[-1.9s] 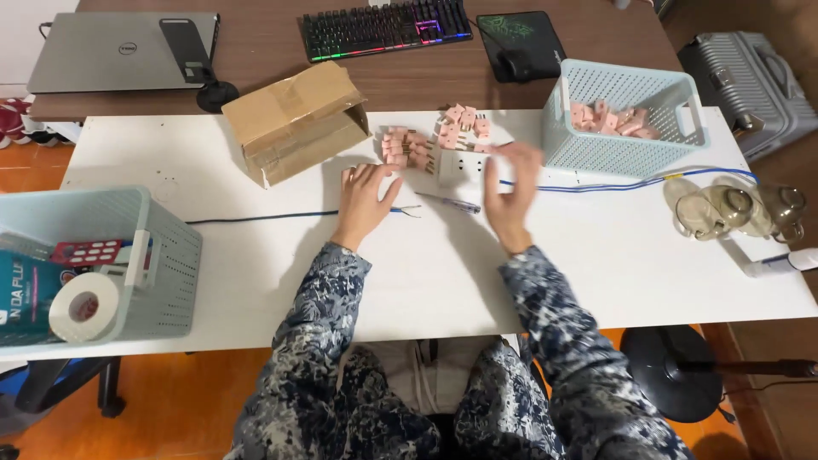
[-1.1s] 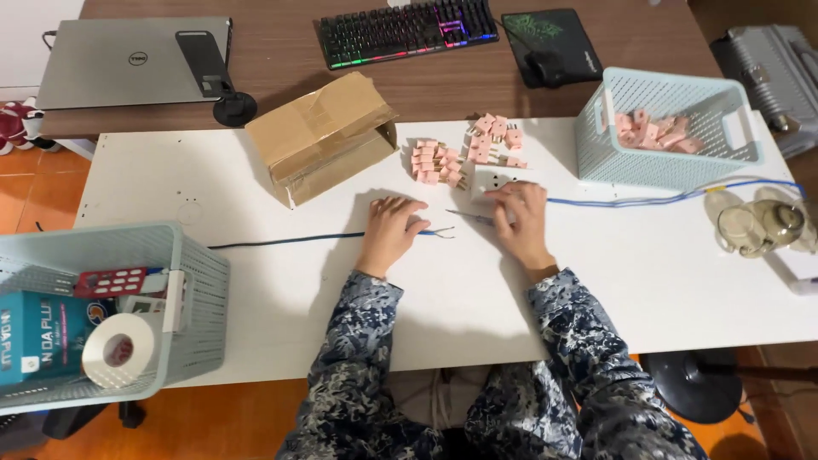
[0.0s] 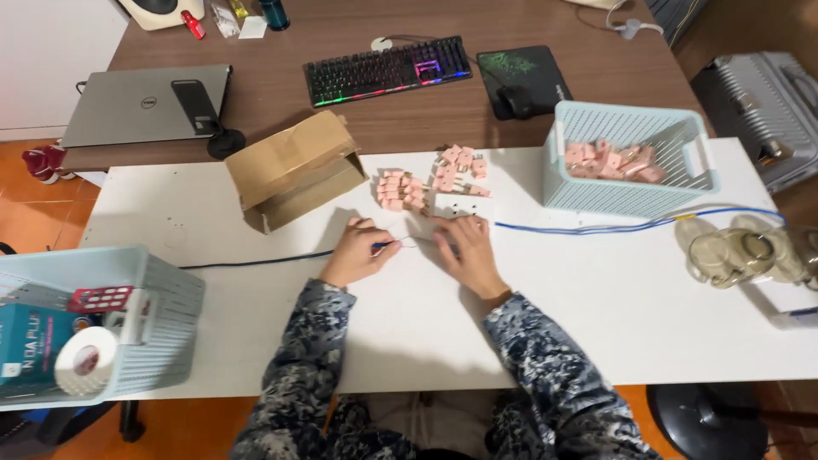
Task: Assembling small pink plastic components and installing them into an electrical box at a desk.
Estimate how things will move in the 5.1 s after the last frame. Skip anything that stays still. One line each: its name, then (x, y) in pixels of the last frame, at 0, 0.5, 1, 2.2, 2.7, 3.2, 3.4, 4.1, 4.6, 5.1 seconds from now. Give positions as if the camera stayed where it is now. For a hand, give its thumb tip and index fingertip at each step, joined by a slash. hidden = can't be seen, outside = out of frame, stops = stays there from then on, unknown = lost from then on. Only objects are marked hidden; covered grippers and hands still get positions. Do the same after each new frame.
clear tester screwdriver: (437, 243) (420, 247) (423, 251) (426, 249) stops
right hand: (436, 237)/(434, 225) (412, 246)/(413, 239) (413, 252)/(415, 246) stops

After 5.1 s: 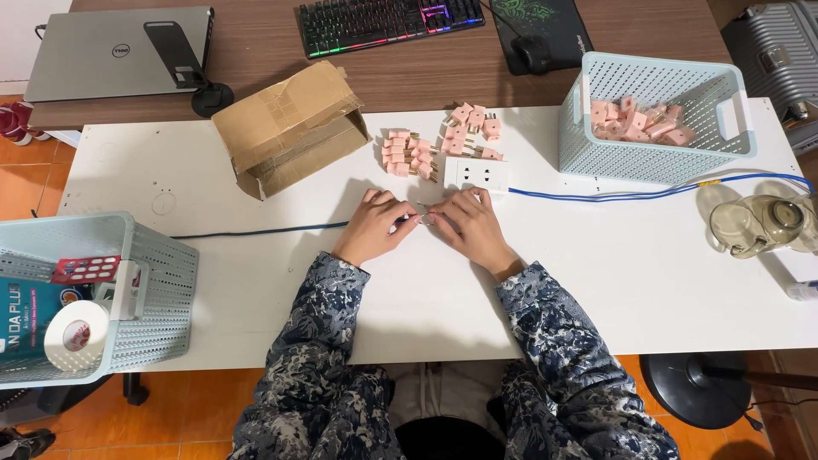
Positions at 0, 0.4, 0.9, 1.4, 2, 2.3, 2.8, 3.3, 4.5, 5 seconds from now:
clear tester screwdriver: (438, 211) (438, 210) (437, 211) (438, 211) (439, 211) (440, 212) (442, 213) (442, 213) (456, 216) (459, 218)
left hand: (416, 218)/(412, 218) (416, 219)/(412, 218) (416, 218)/(412, 218) (417, 219)/(412, 219) (418, 214)/(414, 214) (424, 215)/(422, 214) (425, 220)/(430, 216) (426, 219)/(431, 212) (431, 222)/(439, 207) (431, 221)/(441, 208)

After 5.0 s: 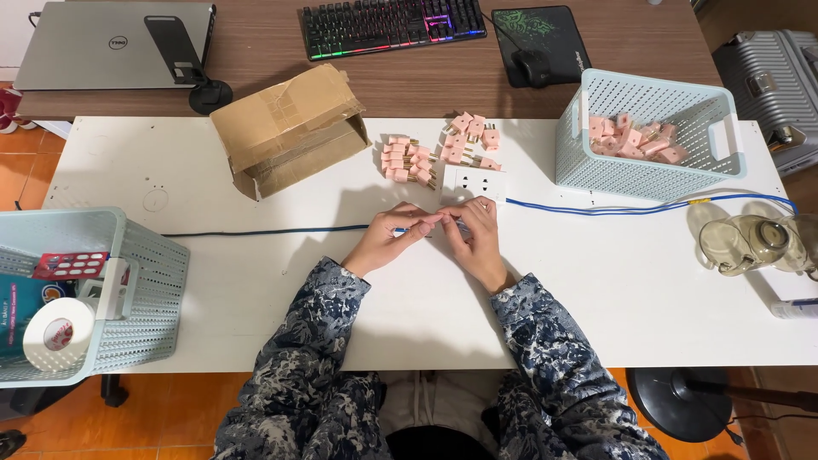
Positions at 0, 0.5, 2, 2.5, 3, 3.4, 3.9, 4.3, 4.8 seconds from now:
clear tester screwdriver: (458, 225) (459, 225) (452, 220) (436, 219) (441, 219) stops
left hand: (430, 227)/(440, 214) (428, 226)/(442, 217) (425, 220)/(425, 223) (435, 233)/(437, 229) (433, 229)/(446, 222) (422, 222)/(448, 217) (491, 340)/(468, 360) outside/(571, 451) (411, 245)/(404, 257)
right hand: (443, 215)/(437, 215) (444, 216)/(441, 217) (457, 212)/(458, 217) (441, 220)/(438, 216) (441, 224)/(435, 217) (446, 222)/(442, 214) (457, 212)/(458, 219) (459, 210)/(455, 206) (469, 201)/(465, 215)

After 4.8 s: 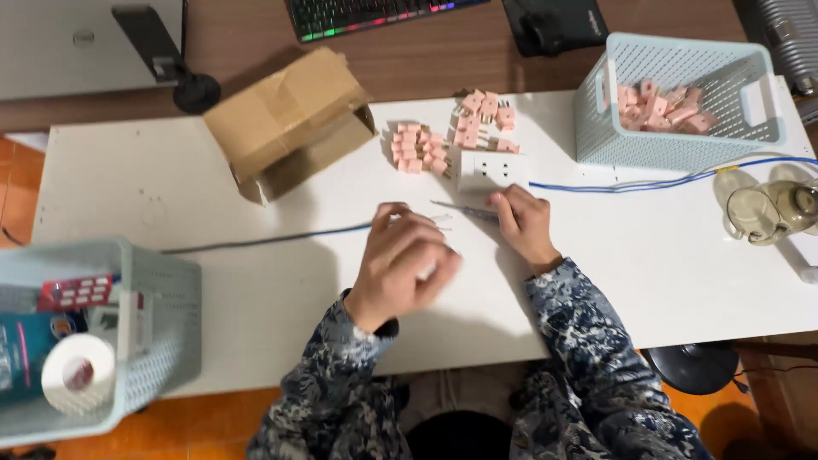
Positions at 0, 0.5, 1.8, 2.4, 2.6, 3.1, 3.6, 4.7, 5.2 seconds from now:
clear tester screwdriver: (469, 211) (467, 210) (496, 180) (532, 174) hidden hidden hidden hidden (540, 169)
light blue basket of pink plugs: (676, 105) (676, 105) (676, 105) (676, 105) (676, 105) (654, 108) (636, 108) (630, 101) (626, 99)
left hand: (455, 259)/(444, 267) (423, 218)/(430, 205) (429, 199)/(427, 185) (399, 193)/(398, 179) (382, 182)/(375, 165) (349, 173)/(323, 155) (347, 175)/(319, 157) (354, 176)/(330, 152) (405, 177)/(387, 152)
right hand: (494, 191)/(488, 206) (493, 187)/(491, 191) (506, 187)/(500, 179) (535, 179)/(536, 164) (624, 146)/(647, 120) (603, 135)/(602, 131) (574, 140)/(575, 131) (578, 139)/(579, 121) (545, 170)/(558, 154)

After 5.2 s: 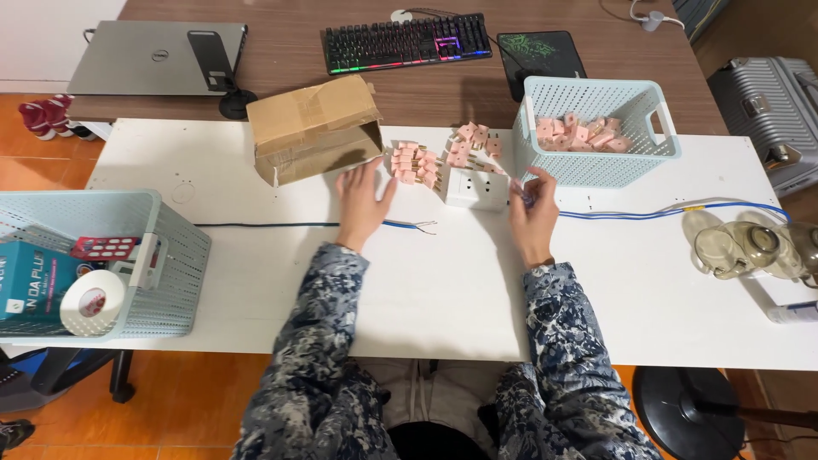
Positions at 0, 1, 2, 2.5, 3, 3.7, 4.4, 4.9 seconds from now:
clear tester screwdriver: (514, 183) (500, 189) (481, 191) (472, 192) (470, 209) (447, 204) stops
pink two-pin plug: (404, 176) (400, 182) (322, 148) (393, 166) (405, 174) (424, 193) (431, 198) (435, 202)
left hand: (396, 179)/(383, 157) (403, 189)/(404, 178) (320, 151)/(313, 140) (390, 171)/(386, 153) (406, 180)/(403, 162) (433, 202)/(426, 176) (432, 199)/(435, 182) (434, 200)/(439, 184)
right hand: (518, 184)/(529, 171) (496, 191)/(496, 182) (402, 220)/(402, 201) (472, 198)/(478, 188) (466, 210)/(462, 199) (432, 213)/(442, 182) (432, 213)/(439, 190) (434, 216)/(444, 194)

